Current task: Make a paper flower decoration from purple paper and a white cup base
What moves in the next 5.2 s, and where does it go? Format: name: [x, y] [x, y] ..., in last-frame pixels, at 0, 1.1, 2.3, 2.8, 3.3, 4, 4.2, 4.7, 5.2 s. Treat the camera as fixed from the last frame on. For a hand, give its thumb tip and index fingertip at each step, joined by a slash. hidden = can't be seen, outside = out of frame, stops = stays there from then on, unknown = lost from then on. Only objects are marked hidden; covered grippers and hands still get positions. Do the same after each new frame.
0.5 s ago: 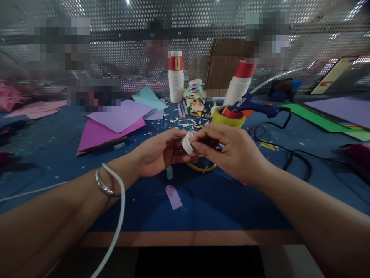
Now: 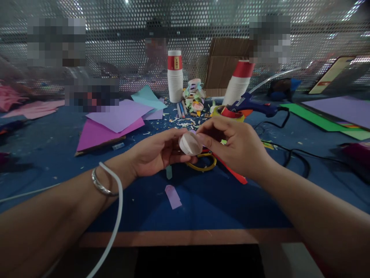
white paper cup base: [188, 144] [188, 143] [190, 137] [177, 125] [177, 132] [176, 131] [177, 131] [180, 132] [183, 135]
white paper cup base: [192, 144] [193, 143] [191, 138] [177, 127] hidden hidden hidden hidden hidden
small dark thread snips: hidden hidden hidden [216, 141] [221, 145] [242, 140] [238, 141] [222, 148] [214, 138]
left hand: [185, 132]/[196, 138] [185, 131]/[199, 138] [186, 128]/[199, 126] [170, 116]/[181, 117] [176, 122]/[179, 127] [176, 120]/[179, 127] [178, 121]/[181, 127] [184, 128]/[174, 134] [192, 148]/[185, 143]
right hand: [198, 139]/[199, 140] [199, 141]/[200, 142] [206, 129]/[208, 130] [222, 149]/[222, 152] [239, 155]/[236, 157] [251, 140]/[263, 142] [247, 143]/[253, 144] [229, 148]/[228, 149] [207, 144]/[215, 146]

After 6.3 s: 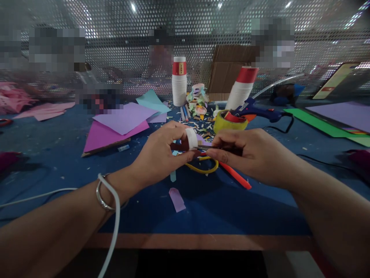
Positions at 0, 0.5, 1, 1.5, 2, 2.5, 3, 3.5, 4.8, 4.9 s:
white paper cup base: [190, 139] [190, 139] [190, 138] [185, 135] [182, 133] [189, 139] [189, 141] [188, 145] [194, 157] [193, 158]
small dark thread snips: [212, 148] [212, 149] [210, 149] [206, 145] [206, 141] [209, 142] [208, 144] [208, 146] [212, 143] [212, 143]
left hand: [197, 153]/[195, 149] [196, 153]/[179, 149] [194, 152]/[179, 144] [182, 145]/[178, 139] [186, 146]/[182, 125] [190, 153]/[189, 134] [187, 153]/[191, 140] [191, 158]/[191, 141] [211, 163]/[205, 165] [209, 164]/[203, 164]
right hand: [206, 153]/[219, 158] [207, 154]/[220, 159] [206, 154]/[222, 162] [205, 151]/[217, 156] [204, 146]/[216, 154] [205, 145]/[216, 155] [204, 146]/[221, 157] [203, 147]/[215, 158] [202, 150]/[208, 154] [201, 151]/[210, 156]

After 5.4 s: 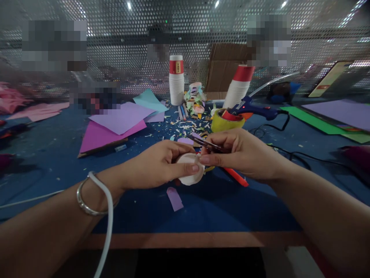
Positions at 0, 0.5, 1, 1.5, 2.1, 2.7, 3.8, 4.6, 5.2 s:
white paper cup base: [190, 168] [189, 167] [187, 146] [187, 148] [188, 153] [189, 155] [177, 138] [171, 137] [185, 145]
small dark thread snips: [207, 144] [204, 149] [205, 139] [205, 144] [207, 147] [206, 145] [213, 149] [215, 144] hidden
left hand: [205, 172]/[199, 175] [199, 171]/[202, 171] [199, 148]/[191, 153] [196, 154]/[194, 158] [195, 156]/[189, 164] [200, 156]/[193, 164] [187, 143]/[179, 135] [167, 126]/[178, 130] [188, 131]/[186, 143]
right hand: [196, 163]/[207, 164] [198, 165]/[208, 167] [200, 146]/[206, 146] [197, 153]/[205, 150] [200, 156]/[206, 156] [199, 155]/[207, 157] [211, 150]/[226, 153] [218, 147]/[230, 147] [202, 142]/[202, 142]

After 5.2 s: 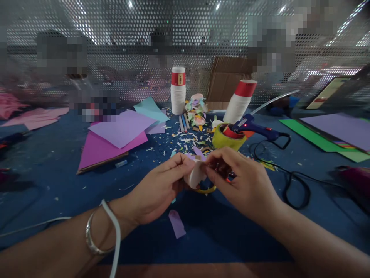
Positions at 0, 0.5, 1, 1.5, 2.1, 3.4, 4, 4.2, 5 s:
white paper cup base: [191, 173] [175, 153] [180, 154] [182, 151] [194, 155] [192, 156] [193, 157] [193, 158] [180, 148]
white paper cup base: [196, 175] [199, 182] [196, 184] [196, 184] [196, 184] [196, 184] [196, 184] [196, 184] [190, 185]
purple paper strip with cardboard center: [197, 158] [197, 158] [199, 160] [200, 152] [197, 157] [192, 159] [193, 159] [193, 159] [180, 149]
left hand: [194, 159]/[192, 171] [176, 142]/[174, 153] [180, 142]/[184, 147] [181, 143]/[184, 137] [193, 155]/[196, 150] [197, 164]/[206, 163] [197, 162]/[204, 159] [196, 161]/[201, 160] [182, 150]/[181, 154]
right hand: [207, 167]/[207, 167] [209, 173]/[211, 178] [209, 161]/[204, 156] [209, 156]/[210, 155] [205, 167]/[203, 161] [201, 169]/[204, 166] [199, 165]/[201, 165] [198, 166]/[201, 164] [194, 191]/[198, 194]

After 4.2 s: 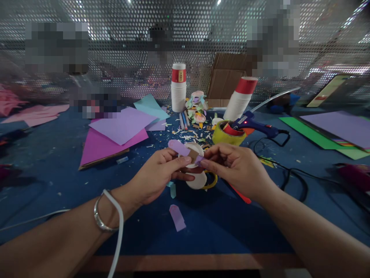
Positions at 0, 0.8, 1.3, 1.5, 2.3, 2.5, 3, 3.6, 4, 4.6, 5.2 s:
white paper cup base: [194, 154] [180, 144] [186, 149] [182, 148] [180, 146] [183, 147] [190, 161] [191, 164] hidden hidden hidden
white paper cup base: [196, 180] [190, 180] [194, 171] [194, 165] [201, 163] [202, 159] [201, 161] [202, 161] [201, 162] [200, 164] [196, 169]
purple paper strip with cardboard center: [193, 155] [180, 146] [184, 150] [180, 150] [180, 149] [181, 150] [183, 155] [184, 157] [184, 157] [183, 159] [178, 166]
left hand: [197, 157]/[202, 156] [183, 146]/[181, 150] [189, 149]/[190, 152] [184, 148]/[186, 151] [184, 147]/[185, 151] [188, 150]/[189, 153] [207, 171]/[204, 168] [204, 179]/[207, 179] [201, 176]/[207, 178] [206, 173]/[207, 179] [198, 173]/[201, 164]
right hand: [199, 162]/[201, 160] [194, 185]/[198, 189] [197, 167]/[203, 170] [199, 165]/[201, 158] [201, 170]/[200, 149] [200, 169]/[202, 148] [197, 173]/[199, 150] [199, 172]/[200, 150] [198, 173]/[198, 153] [198, 174]/[198, 152] [196, 180]/[194, 155]

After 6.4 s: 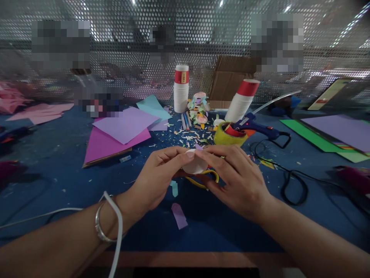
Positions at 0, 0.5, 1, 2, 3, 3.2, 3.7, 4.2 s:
white paper cup base: [195, 162] [194, 161] [195, 164] [191, 164] [188, 164] [189, 164] [190, 165] [190, 169]
purple paper strip with cardboard center: [198, 161] [213, 160] [214, 163] [206, 165] [203, 166] [204, 165] [206, 165] [209, 165]
left hand: [199, 152]/[199, 158] [195, 154]/[196, 159] [199, 156]/[199, 161] [198, 161]/[196, 161] [195, 158]/[192, 161] [196, 155]/[192, 160] [198, 155]/[192, 161] [199, 153]/[193, 162]
right hand: [204, 169]/[196, 152] [205, 164]/[204, 155] [207, 167]/[204, 160] [205, 169]/[199, 166] [203, 171]/[197, 165] [203, 171]/[198, 164] [204, 171]/[199, 164] [202, 166]/[203, 156]

